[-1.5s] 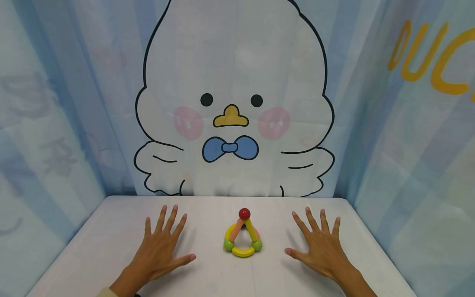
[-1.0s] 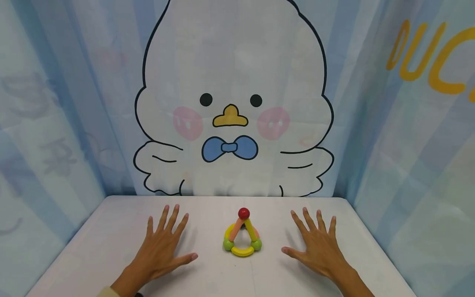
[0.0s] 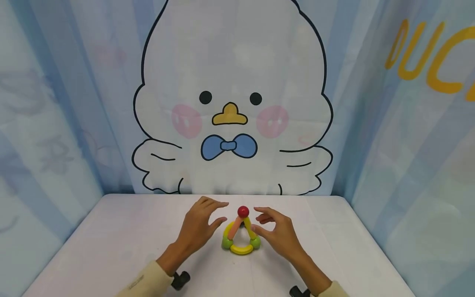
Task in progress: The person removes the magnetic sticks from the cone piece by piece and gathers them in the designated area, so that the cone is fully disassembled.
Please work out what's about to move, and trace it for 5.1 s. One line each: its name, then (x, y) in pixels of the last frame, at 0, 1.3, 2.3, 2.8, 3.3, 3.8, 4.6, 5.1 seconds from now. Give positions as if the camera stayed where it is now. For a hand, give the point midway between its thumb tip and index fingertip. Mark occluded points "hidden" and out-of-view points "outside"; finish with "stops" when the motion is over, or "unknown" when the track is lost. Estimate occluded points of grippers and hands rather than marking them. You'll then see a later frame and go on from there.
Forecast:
red magnetic ball: (243, 212) (243, 212) (238, 209) (224, 209) (208, 211) (194, 214) (188, 223) (187, 224)
left hand: (229, 211) (246, 213) (240, 209) (227, 209) (211, 212) (198, 214) (191, 224) (191, 223)
right hand: (253, 217) (242, 215) stops

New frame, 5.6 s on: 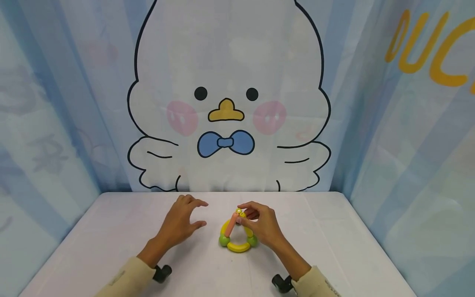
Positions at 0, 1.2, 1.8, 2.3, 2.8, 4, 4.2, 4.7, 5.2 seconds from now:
straight pink magnetic stick: (231, 225) (231, 225) (227, 225) (221, 227) (214, 232) (209, 244) (210, 245) (212, 247) (209, 251)
left hand: (209, 214) (237, 216) (231, 217) (221, 220) (210, 227) (196, 245) (195, 247) (196, 248) (208, 234)

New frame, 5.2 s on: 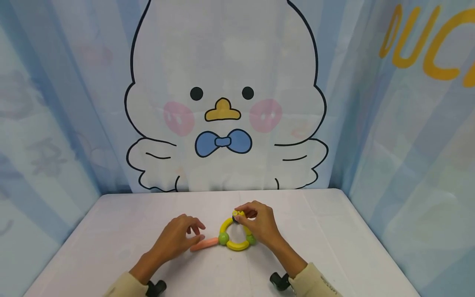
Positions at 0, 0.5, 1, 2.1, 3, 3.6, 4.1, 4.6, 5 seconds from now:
straight yellow magnetic stick: (235, 214) (235, 213) (236, 213) (240, 229) stops
straight yellow magnetic stick: (246, 227) (244, 226) (246, 226) (250, 225) (257, 223) (265, 227) (270, 234) (271, 238) (270, 239)
left hand: (206, 233) (227, 216) (236, 211) (241, 237) stops
right hand: (237, 213) (237, 213) (238, 213) (244, 212) (258, 213) (272, 221) (278, 231) (279, 237) (276, 236)

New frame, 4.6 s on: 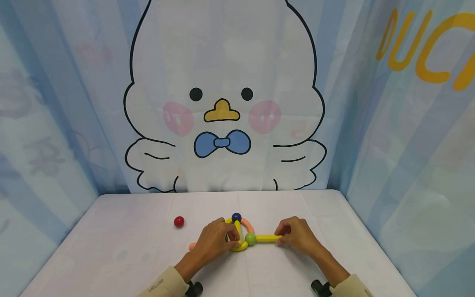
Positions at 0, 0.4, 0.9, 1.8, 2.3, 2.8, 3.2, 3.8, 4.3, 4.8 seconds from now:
straight pink magnetic stick: (193, 247) (193, 247) (193, 247) (193, 247) (206, 241) (206, 241) (207, 241) (189, 238) (168, 237) (159, 235)
left hand: (240, 241) (240, 241) (229, 234) (213, 239) (212, 240) (210, 241) (209, 241) (191, 239) (172, 237) (163, 235)
right hand: (277, 238) (274, 237) (260, 229) (232, 231) (225, 236) stops

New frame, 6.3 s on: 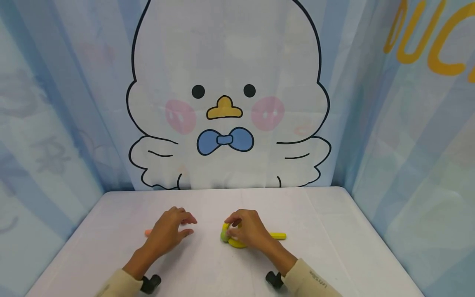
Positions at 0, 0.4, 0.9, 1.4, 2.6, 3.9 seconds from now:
straight yellow magnetic stick: hidden (241, 230) (241, 230) (241, 228) (231, 221) (225, 220)
left hand: (197, 227) (212, 230) (232, 234) (242, 237) (228, 222) (223, 223)
right hand: (228, 227) (235, 217) (240, 210) stops

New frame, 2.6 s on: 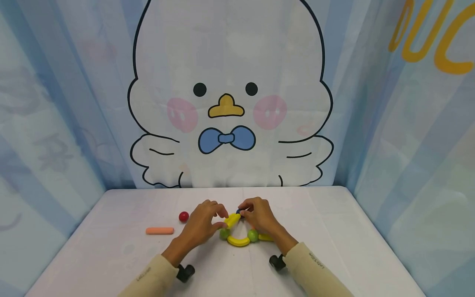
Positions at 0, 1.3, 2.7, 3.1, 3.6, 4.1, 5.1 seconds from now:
straight yellow magnetic stick: (232, 220) (226, 219) (200, 234) (183, 241) (174, 249) (173, 249) hidden
left hand: (229, 221) (224, 222) (196, 234) (178, 242) (168, 248) (169, 247) (197, 240)

